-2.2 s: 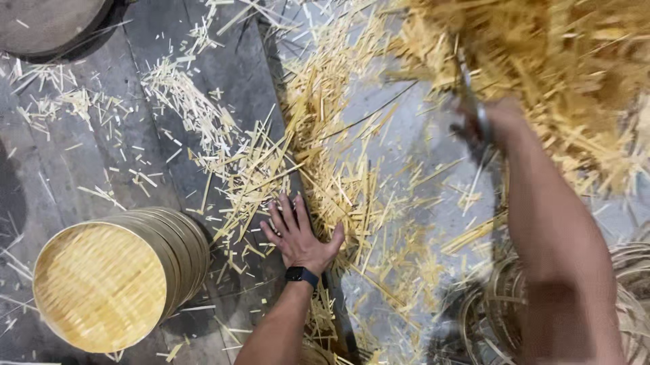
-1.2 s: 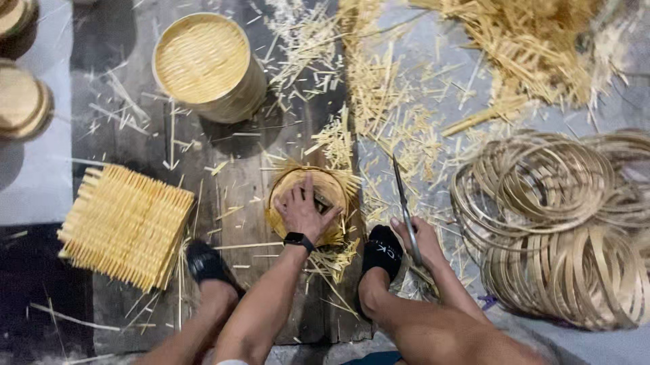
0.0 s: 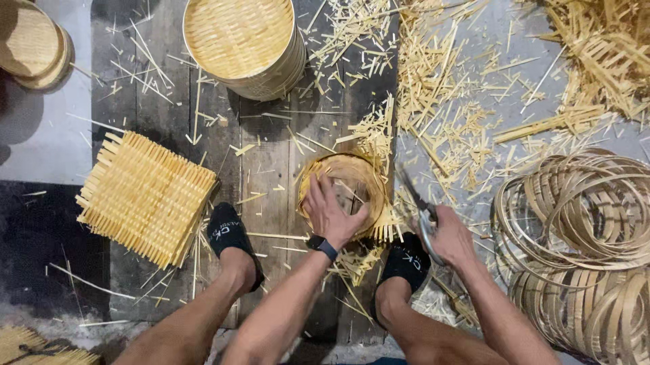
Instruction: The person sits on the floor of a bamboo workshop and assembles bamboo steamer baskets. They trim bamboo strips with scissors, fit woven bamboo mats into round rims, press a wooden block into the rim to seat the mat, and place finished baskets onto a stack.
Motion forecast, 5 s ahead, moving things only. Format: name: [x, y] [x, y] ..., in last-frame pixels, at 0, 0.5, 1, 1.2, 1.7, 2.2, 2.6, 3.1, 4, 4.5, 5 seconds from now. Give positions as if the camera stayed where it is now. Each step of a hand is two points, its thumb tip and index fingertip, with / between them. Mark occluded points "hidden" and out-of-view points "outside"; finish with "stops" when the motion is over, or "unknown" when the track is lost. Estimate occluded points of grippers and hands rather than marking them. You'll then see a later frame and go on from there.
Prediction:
large metal scissors: [421, 208] [410, 191] [411, 187] [409, 184] [404, 179] [409, 181] [404, 182] [402, 184] [405, 183] [398, 179] [400, 180]
round wooden mold with block handle: [342, 195] [354, 199] [351, 204] [353, 207] [356, 203] [350, 203] [346, 199] [347, 202] stops
round woven bamboo basket: [342, 196] [354, 201] [350, 208] [351, 210] [355, 204] [349, 204] [346, 200] [347, 203] stops
left hand: [366, 209]/[328, 172] [374, 214]/[336, 168] [358, 232]/[356, 172] [355, 235]/[365, 175] [374, 222]/[361, 174] [351, 235]/[371, 186] [370, 220]/[358, 180] [366, 227]/[362, 188] [377, 216]/[344, 175] [363, 234]/[367, 182] [358, 224]/[375, 199]
right hand: [414, 222]/[434, 216] [418, 203]/[437, 193] [425, 196]/[434, 185] [423, 199]/[438, 190] [421, 194]/[434, 183] [419, 185]/[432, 178] [418, 193]/[432, 189] [410, 197]/[430, 185] [412, 194]/[428, 179] [411, 196]/[423, 178] [412, 187]/[424, 179]

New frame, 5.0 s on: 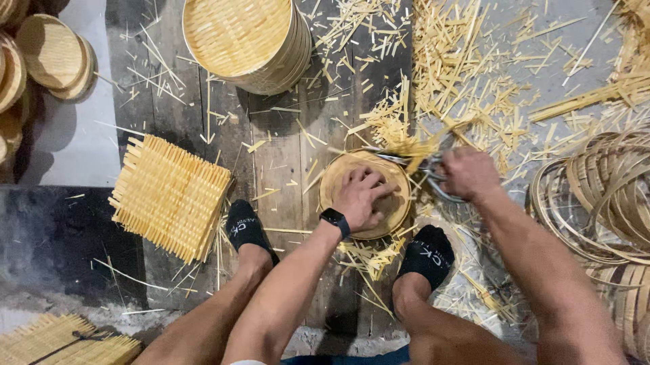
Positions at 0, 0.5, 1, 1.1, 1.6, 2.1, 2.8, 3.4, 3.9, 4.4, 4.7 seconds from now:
large metal scissors: [421, 165] [424, 167] [439, 160] [462, 139] [476, 143] stops
round wooden mold with block handle: [365, 194] [363, 194] [366, 196] [364, 199] [372, 209] [369, 205] [373, 194] [372, 193] [388, 188] [447, 193] [449, 199]
round woven bamboo basket: [365, 195] [363, 195] [366, 198] [364, 200] [375, 207] [370, 204] [373, 195] [372, 193] [388, 168] [337, 179] [335, 175]
left hand: [379, 213]/[395, 186] [390, 222]/[391, 212] [399, 238]/[390, 229] [404, 220]/[399, 209] [379, 161]/[374, 161] [330, 170]/[323, 172] [345, 215]/[352, 213] [353, 225]/[357, 221] [365, 183]/[364, 165] [296, 144]/[302, 166] [370, 186]/[350, 161]
right hand: [437, 170]/[451, 161] [447, 173]/[458, 169] [452, 171]/[464, 168] [460, 162]/[484, 158] [407, 188]/[411, 188] [412, 205]/[416, 201] [411, 213]/[406, 216] [408, 211]/[408, 210] [382, 196]/[399, 175] [480, 204]/[461, 181] [477, 210]/[458, 189]

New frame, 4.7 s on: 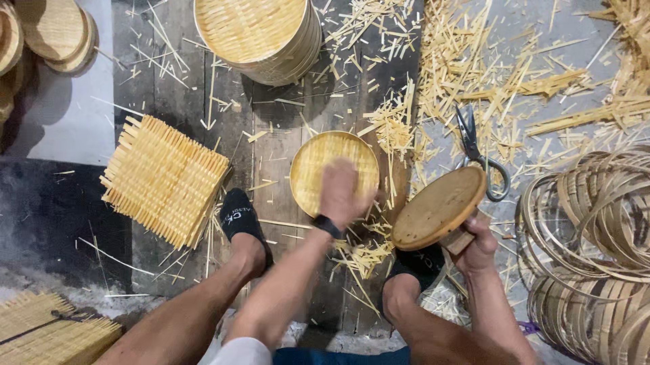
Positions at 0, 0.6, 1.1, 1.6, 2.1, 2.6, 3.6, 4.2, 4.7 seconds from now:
round wooden mold with block handle: [443, 210] [482, 171] [486, 169] [486, 169] [486, 169] [486, 169] [471, 155] [350, 170] [350, 170]
round woven bamboo basket: [334, 175] [359, 185] [372, 189] [372, 189] [367, 136] outside outside outside outside
left hand: [367, 189]/[350, 163] [349, 238]/[364, 221] [356, 242]/[371, 227] [361, 243]/[373, 227] [332, 182]/[346, 168] [264, 58]/[269, 55] [375, 173]/[366, 161] [288, 130]/[293, 134] [206, 14]/[218, 18]
right hand: [469, 223]/[453, 201] [449, 176]/[475, 156] [421, 194]/[416, 192] [429, 191]/[420, 186] [435, 204]/[426, 201] [434, 209]/[426, 204] [472, 152]/[506, 134] [422, 159]/[428, 137] outside

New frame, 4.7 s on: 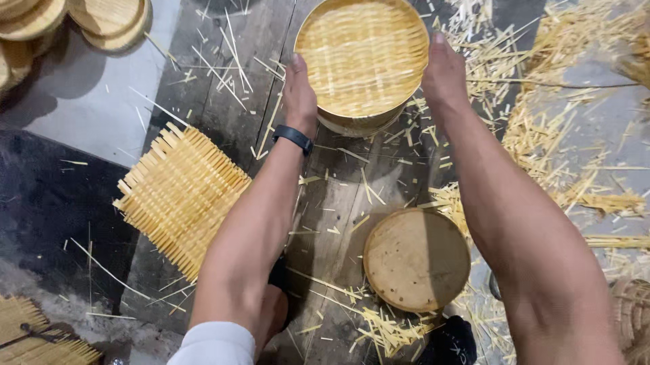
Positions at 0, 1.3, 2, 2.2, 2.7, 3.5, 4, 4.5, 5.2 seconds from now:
round woven bamboo basket: [362, 54] [354, 74] stops
square woven bamboo mat: [186, 198] [190, 197] [156, 203] [263, 225] [413, 247] [396, 247] [413, 254] stops
left hand: [294, 53]/[297, 53] [216, 203]/[195, 184] [170, 191]/[167, 190] [243, 225]/[244, 219] [363, 246]/[349, 231] [337, 226]/[318, 204] [317, 216]/[297, 191] [438, 303]/[433, 275] [406, 296]/[403, 274]
right hand: [437, 33]/[418, 35] [507, 326]/[497, 312] [444, 323]/[438, 313] [453, 299]/[439, 294] [447, 259]/[451, 251] [510, 290]/[535, 286] outside outside outside

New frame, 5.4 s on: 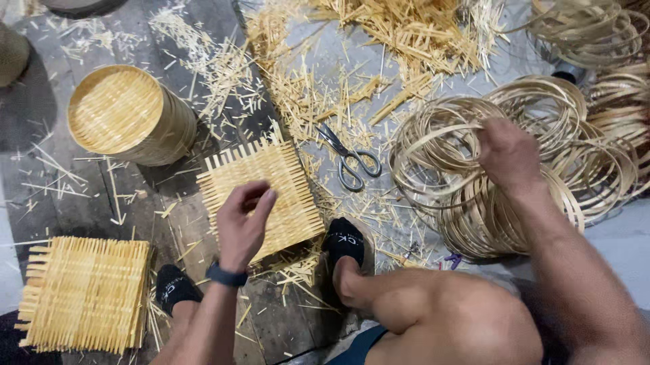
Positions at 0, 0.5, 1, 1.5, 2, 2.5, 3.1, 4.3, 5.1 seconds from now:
thin bamboo rim hoop: [444, 167] [327, 247] [254, 191] [256, 196] [260, 188] [268, 199] [273, 198] [274, 201] [268, 203]
left hand: [271, 195]/[266, 186] [234, 146]/[260, 192] [164, 179]/[190, 183] [184, 181]/[197, 197] [204, 196]/[208, 193] [228, 213]/[223, 212] [233, 210]/[229, 211] [253, 163]/[254, 163] [256, 159]/[254, 172]
right hand: [479, 132]/[482, 135] [269, 189]/[270, 183] [288, 114]/[277, 134] [294, 127]/[296, 152] [299, 169]/[302, 164] [303, 179]/[305, 174] [306, 178]/[308, 173] [265, 252]/[254, 223] [263, 162]/[269, 163]

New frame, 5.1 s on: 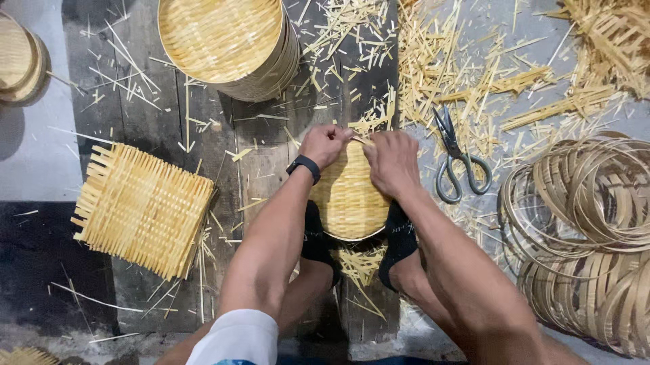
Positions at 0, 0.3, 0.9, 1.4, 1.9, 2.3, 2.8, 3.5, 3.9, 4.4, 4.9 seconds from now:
large metal scissors: [455, 153] [455, 153] [455, 153] [455, 153] [455, 153] [455, 153] [447, 145] [449, 199] [421, 200] [426, 199] [475, 191]
round wooden mold with block handle: hidden hidden hidden hidden hidden [364, 172] [344, 180] [348, 181] [350, 182] [351, 181] [353, 189]
square woven bamboo mat: [350, 189] [353, 190] [353, 190] [349, 191] [353, 185] [372, 156] [343, 184] [347, 183] [350, 185] [350, 184] [351, 192]
thin bamboo rim hoop: [350, 189] [353, 190] [353, 190] [350, 193] [353, 185] [371, 158] [342, 182] [347, 183] [349, 185] [350, 183] [351, 192]
left hand: [353, 131]/[343, 143] [352, 134]/[343, 145] [350, 135]/[340, 144] [310, 166]/[307, 166] [316, 138]/[294, 123] [351, 162]/[350, 139] [367, 204]/[322, 164] [370, 195]/[344, 156] [372, 194]/[346, 157] [373, 194]/[347, 157] [374, 209]/[363, 178]
right hand: [366, 144]/[370, 144] [374, 140]/[375, 153] [365, 131]/[372, 150] [312, 151]/[325, 147] [351, 105]/[359, 121] [543, 205]/[549, 205] [443, 180]/[469, 157] [432, 212]/[430, 225] [403, 211]/[410, 227] [409, 211]/[418, 220] [449, 197]/[435, 207]

